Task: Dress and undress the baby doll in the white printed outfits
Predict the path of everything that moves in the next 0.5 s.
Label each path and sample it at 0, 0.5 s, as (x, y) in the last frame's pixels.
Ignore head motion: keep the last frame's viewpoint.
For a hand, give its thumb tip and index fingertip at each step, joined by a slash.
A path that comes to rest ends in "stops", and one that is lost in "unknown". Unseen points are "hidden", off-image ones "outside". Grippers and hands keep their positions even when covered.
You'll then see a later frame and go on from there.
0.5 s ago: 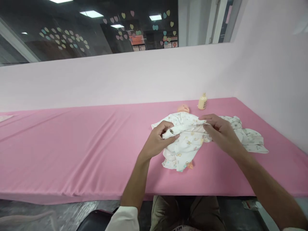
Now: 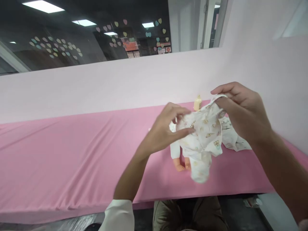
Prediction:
white baby garment with yellow print: (202, 136) (209, 142)
left hand: (191, 131)/(189, 118) (193, 140)/(189, 138)
right hand: (218, 102)/(211, 97) (233, 109)/(229, 103)

